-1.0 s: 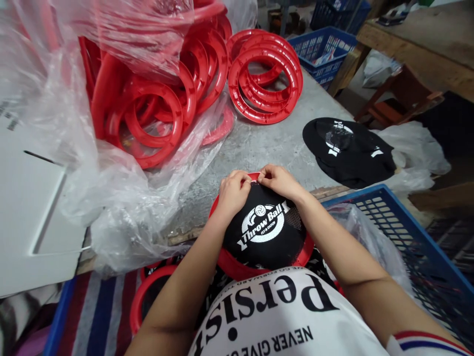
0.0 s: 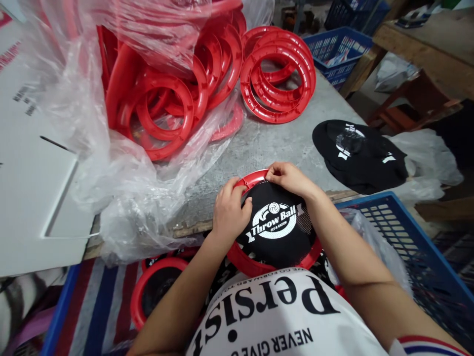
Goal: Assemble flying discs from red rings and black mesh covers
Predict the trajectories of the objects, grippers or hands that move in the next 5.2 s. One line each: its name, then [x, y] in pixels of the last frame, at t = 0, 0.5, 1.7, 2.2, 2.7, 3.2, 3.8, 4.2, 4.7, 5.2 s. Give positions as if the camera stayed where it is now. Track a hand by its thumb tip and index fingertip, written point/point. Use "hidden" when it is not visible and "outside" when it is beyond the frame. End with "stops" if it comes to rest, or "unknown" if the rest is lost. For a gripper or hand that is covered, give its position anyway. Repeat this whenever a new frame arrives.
left hand: [247, 198]/[247, 190] [260, 189]/[262, 188] [255, 182]/[257, 186] [253, 183]/[256, 186] [255, 185]/[258, 187] [252, 197]/[253, 193] [250, 191]/[251, 194] stops
right hand: [268, 178]/[269, 180] [282, 169]/[277, 170] [267, 179]/[267, 181] [266, 177]/[268, 180] [267, 179]/[266, 180] [259, 189]/[257, 189] [257, 185]/[257, 188] stops

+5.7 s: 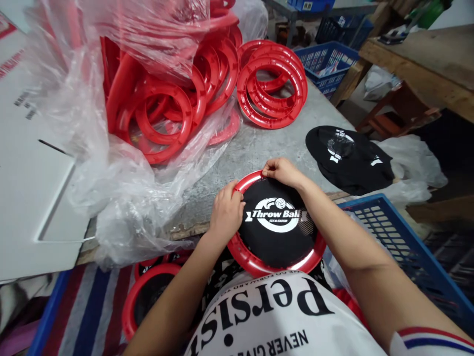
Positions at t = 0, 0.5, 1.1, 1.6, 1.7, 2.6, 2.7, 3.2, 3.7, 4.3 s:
red ring with black mesh cover: [276, 222] [268, 227] [270, 229] [269, 229] [269, 229] [273, 231] [273, 231] [271, 230] [270, 230] [275, 222]
left hand: [240, 203]/[243, 202] [255, 189]/[256, 185] [257, 188]/[259, 187] [255, 183]/[257, 187] [255, 183]/[257, 187] [242, 192]/[250, 189] [243, 191]/[251, 189] [249, 187]/[251, 190] [248, 187]/[251, 190] [235, 202]/[242, 202]
right hand: [264, 173]/[265, 175] [271, 177]/[270, 181] [263, 184]/[265, 185] [263, 182]/[264, 184] [263, 182]/[264, 184] [261, 181]/[256, 185] [260, 185]/[257, 189] [256, 184]/[258, 186] [256, 184]/[259, 186] [269, 177]/[265, 175]

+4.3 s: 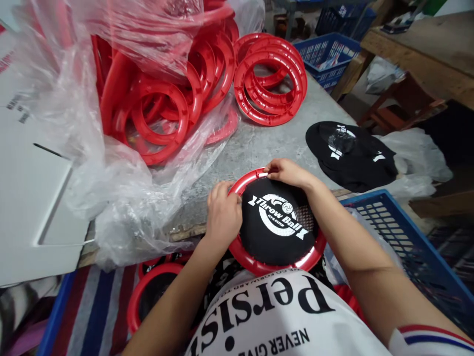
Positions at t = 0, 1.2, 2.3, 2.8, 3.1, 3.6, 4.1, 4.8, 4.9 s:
red ring with black mesh cover: [276, 222] [258, 224] [260, 227] [259, 229] [262, 226] [266, 224] [267, 224] stops
left hand: [234, 202]/[241, 201] [255, 181]/[258, 182] [259, 181]/[260, 184] [257, 182]/[260, 186] [252, 191]/[255, 184] [255, 199]/[253, 196] [254, 189]/[255, 190] stops
right hand: [269, 176]/[265, 173] [271, 183]/[268, 183] [270, 182]/[271, 185] [270, 184]/[273, 187] [274, 181]/[275, 182] [281, 183]/[279, 182] [281, 182]/[280, 181] [266, 182]/[264, 184] [265, 184]/[265, 185]

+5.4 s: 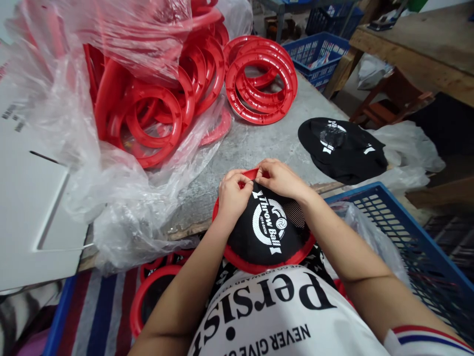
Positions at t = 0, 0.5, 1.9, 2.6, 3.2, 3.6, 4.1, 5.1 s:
red ring with black mesh cover: [264, 222] [264, 221] [272, 219] [272, 221] [272, 221] [272, 221] [273, 222] [277, 220]
left hand: [249, 182]/[251, 185] [248, 182]/[250, 185] [251, 196]/[255, 195] [255, 190]/[256, 192] [253, 187]/[255, 190] [252, 185]/[252, 189] [250, 185]/[251, 189] [261, 199]/[260, 194]
right hand: [258, 178]/[260, 181] [259, 178]/[261, 181] [259, 182]/[260, 182] [265, 184]/[261, 182] [264, 180]/[263, 183] [262, 179]/[262, 182] [263, 178]/[262, 181] [272, 182]/[265, 180]

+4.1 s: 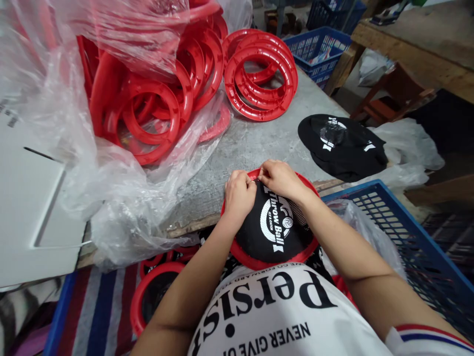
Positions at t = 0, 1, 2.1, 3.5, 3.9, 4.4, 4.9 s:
left hand: [249, 182]/[250, 186] [261, 196]/[259, 191] [251, 183]/[254, 186] [251, 192]/[252, 186] [248, 197]/[248, 197] [247, 196]/[248, 192] [249, 193]/[248, 194]
right hand: [262, 175]/[261, 178] [272, 179]/[265, 177] [259, 177]/[260, 179] [259, 175]/[256, 176] [259, 182]/[254, 181] [252, 185]/[252, 186] [251, 183]/[253, 184]

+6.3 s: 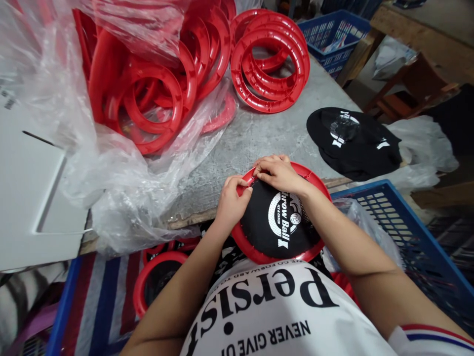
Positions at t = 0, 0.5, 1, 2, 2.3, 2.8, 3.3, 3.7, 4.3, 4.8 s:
red ring with black mesh cover: [281, 214] [280, 213] [281, 210] [282, 211] [282, 211] [282, 212] [282, 212] [282, 213] [270, 207] [269, 210]
left hand: [248, 189]/[248, 186] [250, 187]/[251, 185] [248, 183]/[251, 185] [246, 182]/[248, 184] [246, 183]/[249, 183] [245, 182]/[248, 182] [245, 182]/[247, 184] [247, 184]/[248, 182] [230, 179]/[239, 179] [251, 179]/[250, 178]
right hand: [258, 174]/[257, 177] [258, 178]/[258, 181] [257, 177]/[257, 178] [257, 175]/[258, 178] [257, 175]/[258, 177] [257, 174]/[257, 177] [255, 173]/[257, 177] [255, 173]/[258, 177] [264, 166]/[264, 167] [267, 166]/[271, 170]

